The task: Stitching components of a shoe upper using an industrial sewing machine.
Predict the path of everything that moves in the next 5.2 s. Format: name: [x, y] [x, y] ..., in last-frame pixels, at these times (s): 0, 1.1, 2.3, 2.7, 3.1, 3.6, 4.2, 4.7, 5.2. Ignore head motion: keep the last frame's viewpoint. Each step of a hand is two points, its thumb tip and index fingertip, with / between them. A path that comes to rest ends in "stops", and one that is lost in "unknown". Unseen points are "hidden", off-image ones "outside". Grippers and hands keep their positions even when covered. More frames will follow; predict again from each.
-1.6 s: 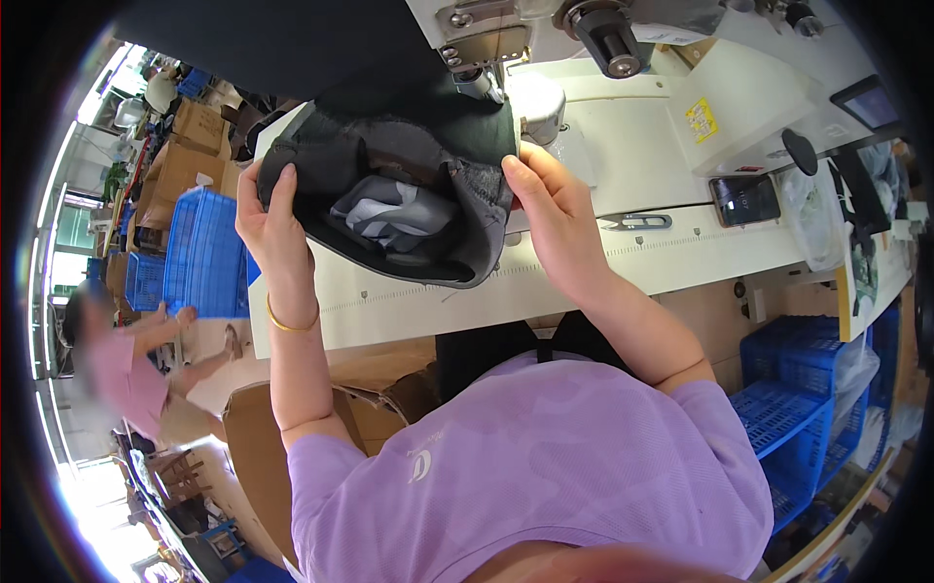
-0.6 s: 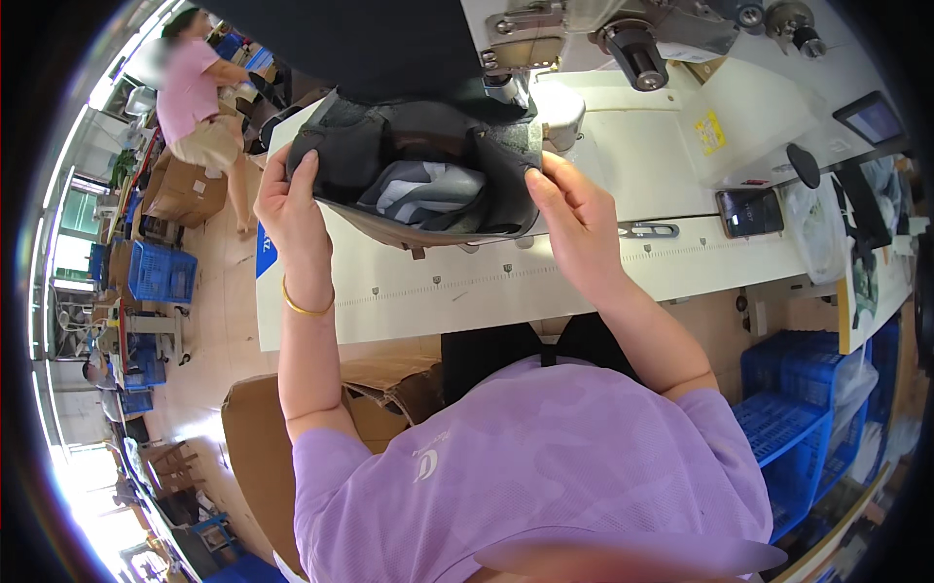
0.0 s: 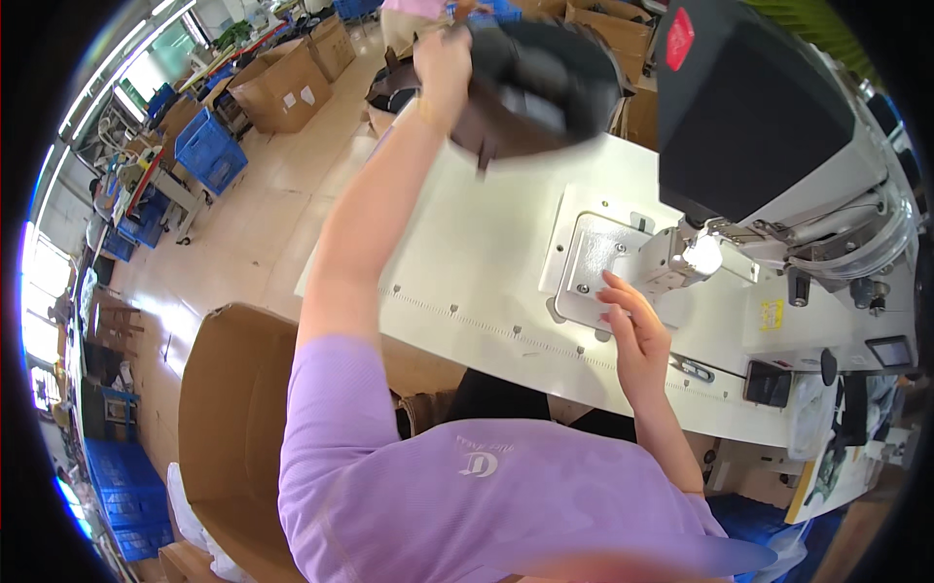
brown shoe upper with black lining: hidden hidden [440, 345] [571, 304] [573, 313] [551, 267] [557, 289] [572, 262] [599, 248]
brown shoe upper with black lining: hidden hidden [262, 261] [500, 164] [509, 146] [566, 167] stops
small black fabric piece: hidden hidden [176, 264] [405, 163] [418, 140] hidden hidden hidden hidden
left hand: [473, 31]/[459, 19] [404, 406]/[372, 400] [316, 336]/[300, 305] [449, 213]/[447, 186] [455, 172]/[443, 164] [491, 384]/[523, 355] [527, 365]/[540, 333] [533, 324]/[551, 305] [565, 274]/[583, 269]
right hand: [614, 307]/[609, 290] [363, 325]/[327, 300] [478, 395]/[449, 326] [622, 347]/[607, 311] [639, 370]/[625, 324] [529, 368]/[553, 323] [632, 338]/[625, 312] [643, 321]/[623, 328] [671, 289]/[652, 298]

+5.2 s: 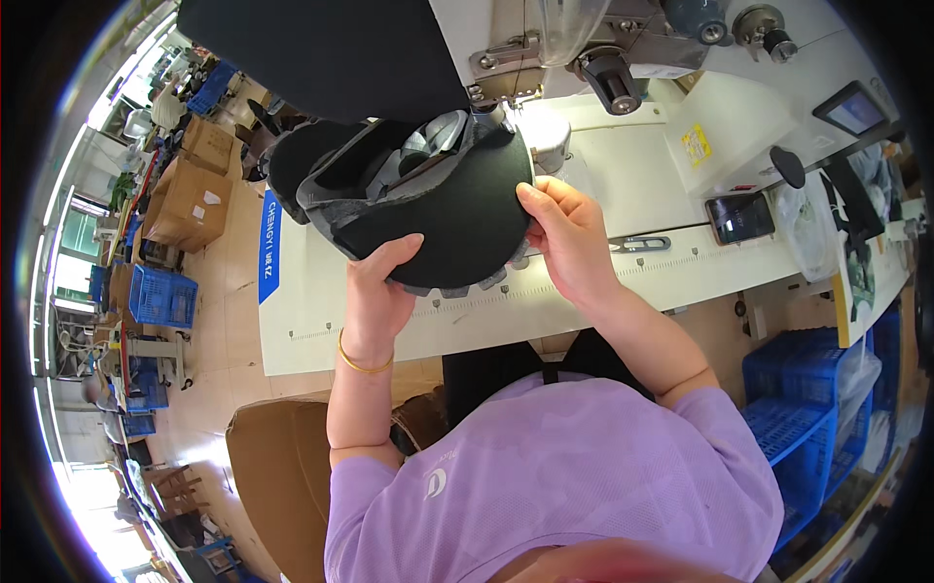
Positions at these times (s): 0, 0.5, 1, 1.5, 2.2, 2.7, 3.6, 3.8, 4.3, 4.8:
brown shoe upper with black lining: [423, 197] [430, 196] [425, 188] [423, 172] [412, 169] [409, 189] [416, 207] stops
left hand: [407, 241]/[422, 225] [421, 245]/[421, 203] [425, 230]/[422, 187] [431, 207]/[436, 172] [457, 181]/[462, 164] [493, 177]/[497, 168] [339, 131]/[341, 128] [333, 123]/[335, 118] [316, 146]/[316, 127] [308, 157]/[304, 141]
right hand: [528, 185]/[515, 207] [528, 206]/[506, 228] [526, 181]/[506, 207] [521, 181]/[497, 202] [523, 169]/[501, 195] [531, 162]/[514, 186] [492, 207]/[479, 209] [495, 194]/[480, 200] [505, 217]/[481, 214] [524, 189]/[494, 182]

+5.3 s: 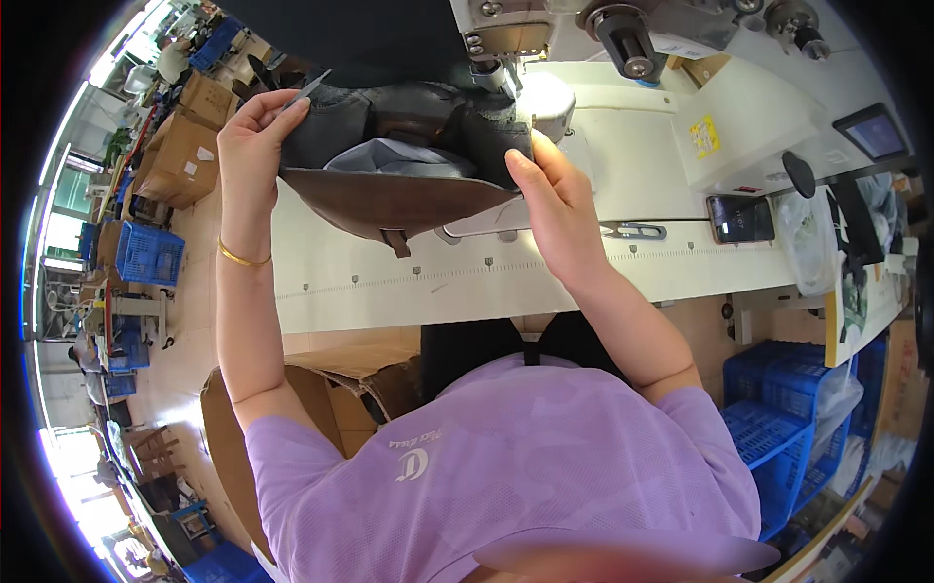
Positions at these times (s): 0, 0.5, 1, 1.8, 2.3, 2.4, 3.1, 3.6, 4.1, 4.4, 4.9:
brown shoe upper with black lining: [406, 157] [405, 160] [346, 85] [280, 47] hidden hidden hidden hidden hidden hidden hidden
brown shoe upper with black lining: [283, 116] [283, 116] [304, 69] [321, 36] [261, 87] [263, 129] [304, 278] [359, 225] [357, 228] [359, 234] [328, 270]
small black fabric piece: hidden hidden hidden [255, 120] [278, 157] [317, 210] [225, 179] [360, 109] [366, 110] [370, 113] [443, 107]
left hand: [300, 104]/[299, 92] [310, 107]/[315, 96] [252, 65]/[264, 55] [321, 57]/[294, 52] [195, 105]/[210, 98] [195, 136]/[213, 115] [321, 171]/[314, 169] [250, 225]/[243, 205] [354, 266]/[360, 251] [364, 271]/[362, 251] [310, 313]/[304, 299]
right hand: [515, 152]/[505, 166] [523, 168]/[516, 147] [512, 214]/[497, 190] [540, 257]/[529, 247] [492, 235]/[486, 195] [445, 223]/[445, 153] [423, 251]/[429, 165] [452, 213]/[462, 210] [456, 218]/[464, 219] [460, 218]/[462, 219] [428, 171]/[422, 130]

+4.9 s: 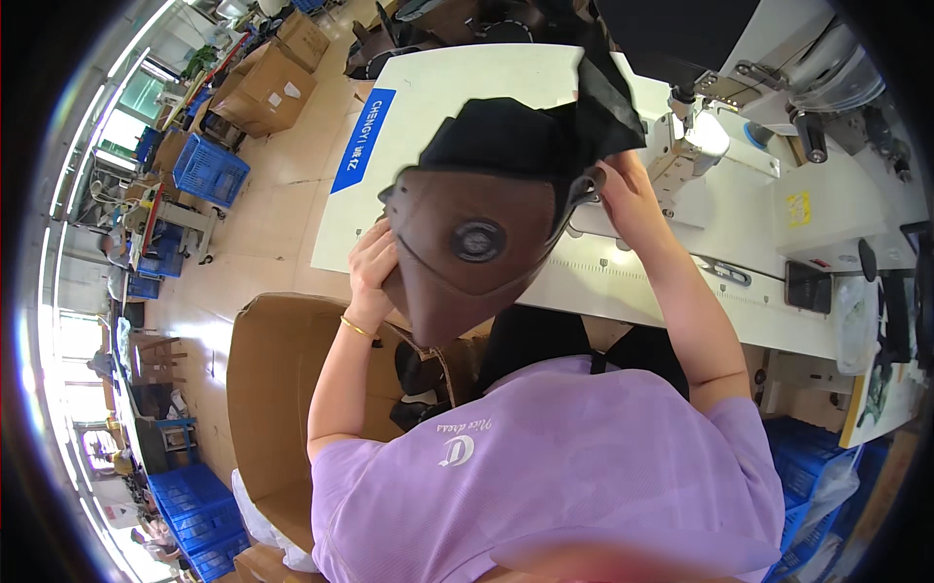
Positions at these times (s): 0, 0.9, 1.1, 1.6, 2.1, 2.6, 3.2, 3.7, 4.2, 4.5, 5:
brown shoe upper with black lining: [482, 219] [514, 229] [487, 247] [453, 164] [529, 171] [561, 142] [590, 141] [598, 139] [598, 133] [597, 122] [595, 115]
small black fabric piece: [603, 109] [659, 134] [767, 162] [734, 185] stops
left hand: [415, 261]/[413, 245] [438, 253]/[440, 226] [422, 258]/[427, 228] [431, 204]/[434, 179] [492, 238]/[495, 195] [542, 206]/[547, 162] [570, 175]/[580, 143] [574, 181]/[580, 138] [575, 167]/[582, 125] [585, 156]/[590, 111] [617, 151]/[617, 116]
right hand: [589, 162]/[584, 123] [684, 150]/[667, 142] [774, 185]/[761, 172] [762, 248]/[765, 209] [593, 220]/[579, 220] [639, 197]/[626, 204] [665, 194]/[648, 197] [669, 192]/[650, 194] [662, 191]/[634, 197] [676, 171]/[647, 183] [675, 164]/[651, 179]

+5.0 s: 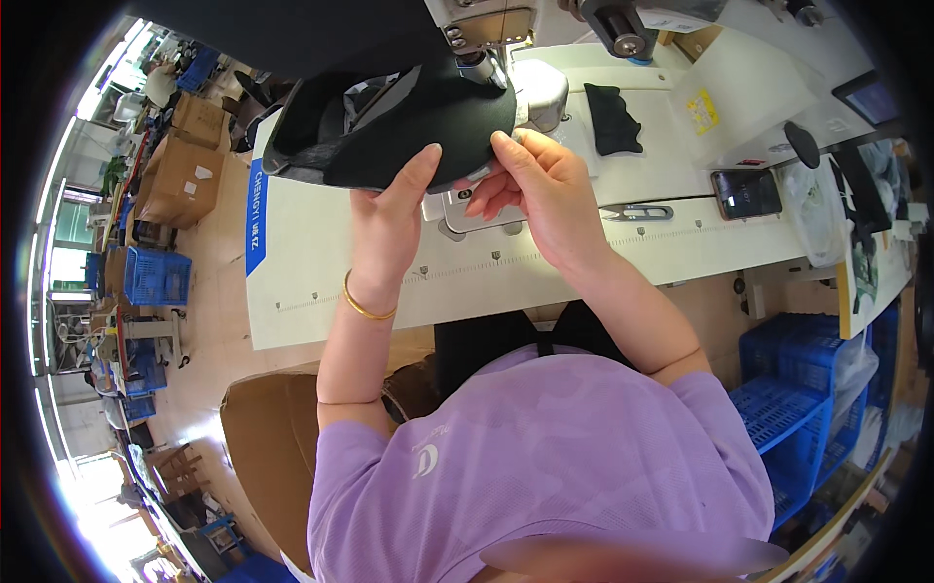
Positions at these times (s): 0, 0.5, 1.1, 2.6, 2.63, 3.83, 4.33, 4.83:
brown shoe upper with black lining: [394, 128] [392, 139] [406, 144] [401, 167] [402, 164] [407, 153] [306, 41] hidden
left hand: [432, 153]/[422, 115] [463, 141]/[464, 127] [516, 219]/[499, 184] [282, 147]/[282, 134] [282, 148]/[281, 134] [305, 138]/[306, 124] [215, 32]/[236, 29] [235, 378]/[221, 387]
right hand: [504, 135]/[484, 163] [510, 128]/[497, 154] [511, 131]/[498, 158] [509, 155]/[490, 160] [513, 149]/[498, 166] [534, 161]/[531, 133] [512, 211]/[497, 206] [420, 277]/[415, 277]

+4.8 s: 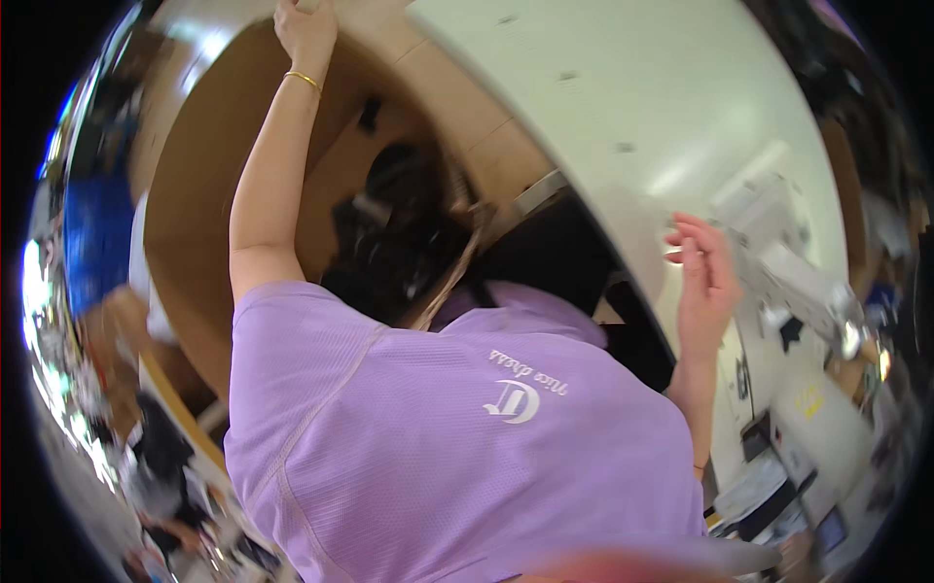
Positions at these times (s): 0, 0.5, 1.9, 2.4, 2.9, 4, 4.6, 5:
brown shoe upper with black lining: hidden hidden [276, 154] [697, 81] [697, 231] [761, 259] [814, 229] [828, 261]
brown shoe upper with black lining: hidden hidden [153, 190] [534, 54] outside outside stops
left hand: [319, 6]/outside [371, 262]/[337, 254] [137, 180]/[120, 167] [563, 42]/[553, 12] [547, 35]/[548, 37] [681, 248]/[706, 238] [764, 261]/[787, 253] [794, 273]/[814, 264]
right hand: [689, 242]/[681, 230] [481, 83]/[475, 66] [448, 94]/[455, 61] [775, 129]/[778, 116] [775, 287]/[797, 275] [823, 309]/[843, 301] [798, 323]/[790, 301] [806, 336]/[791, 327]

